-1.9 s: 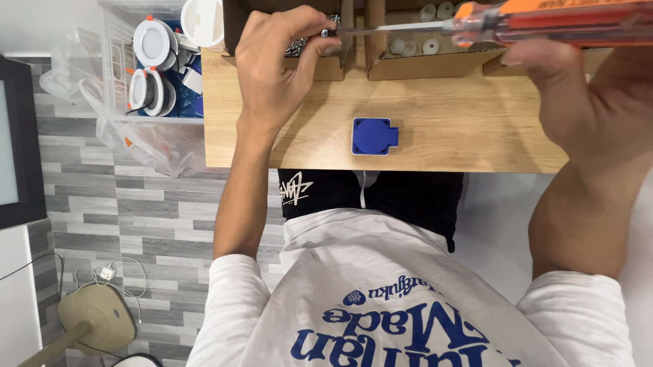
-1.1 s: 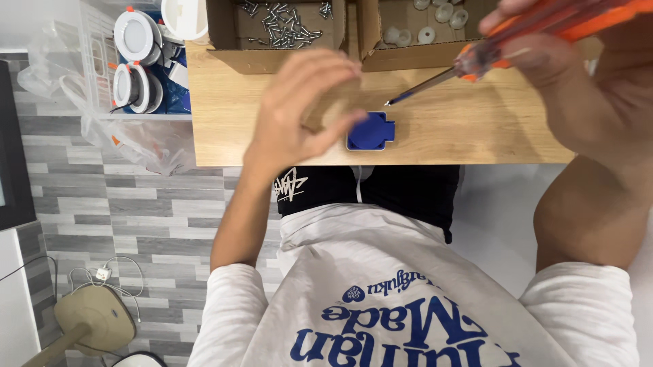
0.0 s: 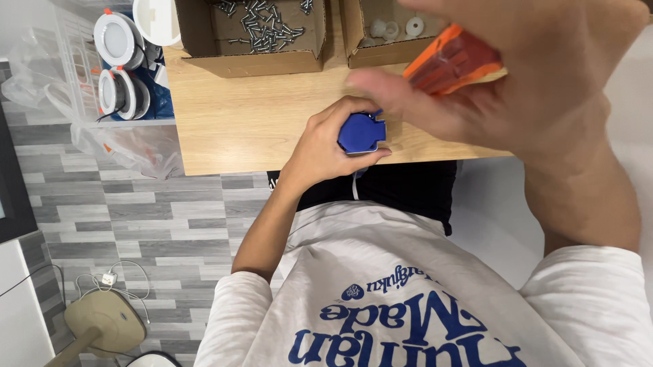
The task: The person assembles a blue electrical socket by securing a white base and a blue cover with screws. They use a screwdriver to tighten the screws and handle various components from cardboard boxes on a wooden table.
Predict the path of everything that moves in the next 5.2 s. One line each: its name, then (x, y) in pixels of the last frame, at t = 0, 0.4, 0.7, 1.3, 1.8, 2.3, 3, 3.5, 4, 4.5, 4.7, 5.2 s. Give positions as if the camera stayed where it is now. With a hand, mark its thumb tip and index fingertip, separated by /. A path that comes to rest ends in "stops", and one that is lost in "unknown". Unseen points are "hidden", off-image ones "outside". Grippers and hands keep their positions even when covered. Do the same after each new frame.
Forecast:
orange-handled screwdriver: (441, 67) (442, 68) (436, 71) (418, 80) (435, 78) (429, 90) (415, 98) (416, 102) (420, 93) (408, 99) (415, 123) (416, 82)
left hand: (391, 158)/(377, 117) (391, 157)/(377, 116) (392, 158)/(377, 116) (391, 157)/(377, 115) (390, 157)/(374, 118) (390, 157)/(376, 117) (386, 161)/(356, 134) (391, 159)/(377, 117) (388, 159)/(371, 120) (390, 158)/(376, 117) (389, 160)/(366, 124) (389, 160)/(370, 120)
right hand: (357, 84)/(422, 10) (354, 106)/(424, 26) (372, 84)/(424, 27) (359, 115)/(395, 26) (360, 89)/(398, 35) (414, 117)/(393, 39) (338, 108)/(415, 70) (434, 100)/(378, 75) (355, 77)/(398, 52) (427, 121)/(365, 75) (460, 114)/(371, 111) (352, 67)/(395, 29)

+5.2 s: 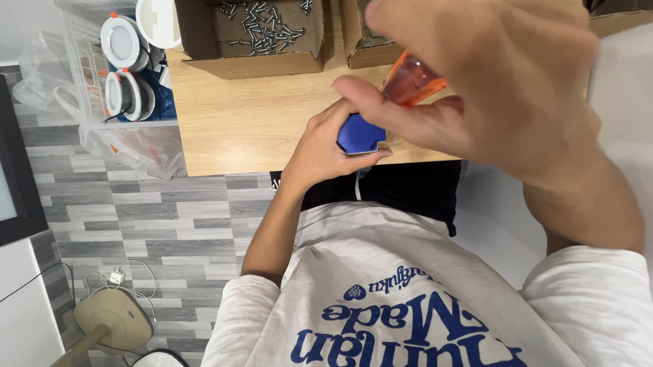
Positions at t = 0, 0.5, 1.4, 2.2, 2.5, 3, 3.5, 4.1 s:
orange-handled screwdriver: (411, 82) (411, 105) (400, 93) (475, 156) (510, 63) outside outside outside
left hand: (389, 159)/(370, 119) (391, 159)/(376, 119) (392, 158)/(379, 120) (387, 145)/(367, 113) (384, 146)/(369, 115) (392, 153)/(364, 121) (396, 159)/(364, 114) (301, 38)/(264, 14)
right hand: (347, 67)/(389, 28) (434, 115)/(371, 81) (414, 100)/(375, 67) (456, 132)/(423, 152) (454, 79)/(438, 56) outside outside (531, 11)/outside

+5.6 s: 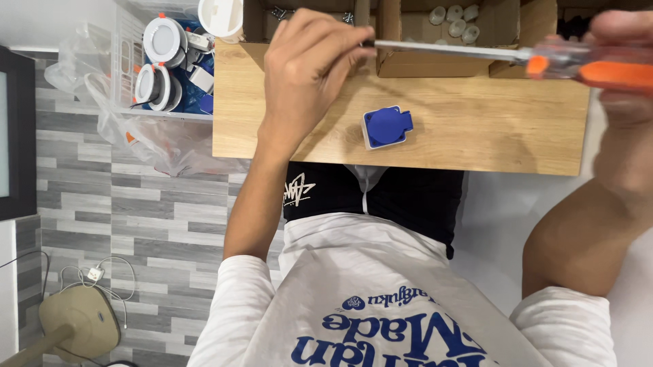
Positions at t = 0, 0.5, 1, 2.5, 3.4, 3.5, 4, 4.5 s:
orange-handled screwdriver: (561, 62) (577, 120) (562, 105) (496, 96) (509, 85) (509, 84) (518, 101) (511, 125)
blue socket with white base: (387, 127) (388, 139) (392, 140) (401, 149) stops
small silver screw: (363, 43) (412, 140) (420, 127) (424, 122) (417, 127) (418, 125) (417, 128) (414, 131)
left hand: (378, 54)/(373, 38) (399, 165)/(430, 131) (389, 168)/(418, 121) (421, 177)/(419, 135) stops
right hand: (623, 80)/(608, 30) (627, 150)/(597, 95) (589, 107)/(603, 62) (465, 106)/(490, 50) (452, 90)/(536, 82) (487, 89)/(541, 36) (458, 93)/(537, 43) (481, 76)/(499, 75)

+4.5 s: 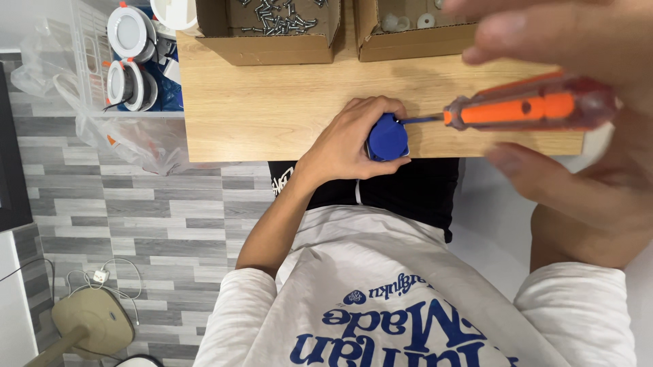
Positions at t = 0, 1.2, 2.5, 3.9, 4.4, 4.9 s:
orange-handled screwdriver: (505, 108) (477, 94) (497, 115) (518, 150) (577, 154) (458, 10)
left hand: (408, 170)/(405, 124) (409, 171)/(404, 125) (409, 169)/(404, 125) (415, 141)/(391, 116) (404, 148)/(391, 115) (416, 166)/(402, 106)
right hand: (467, 55)/(490, 49) (450, 99)/(475, 15) (431, 127)/(485, 54) (501, 122)/(481, 115) (569, 160)/(574, 167) (504, 28)/(483, 51)

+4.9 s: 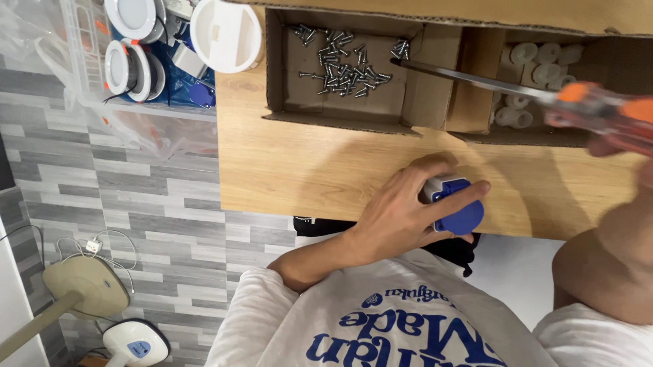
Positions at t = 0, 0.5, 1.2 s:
orange-handled screwdriver: (582, 106) (543, 109) outside
blue socket with white base: (455, 206) (460, 204) (477, 230)
small silver screw: hidden (400, 70) (445, 131)
left hand: (473, 243)/(482, 196) (472, 223)/(484, 194) (448, 226)/(434, 196)
right hand: outside/(591, 151) (556, 145)/(568, 109) outside

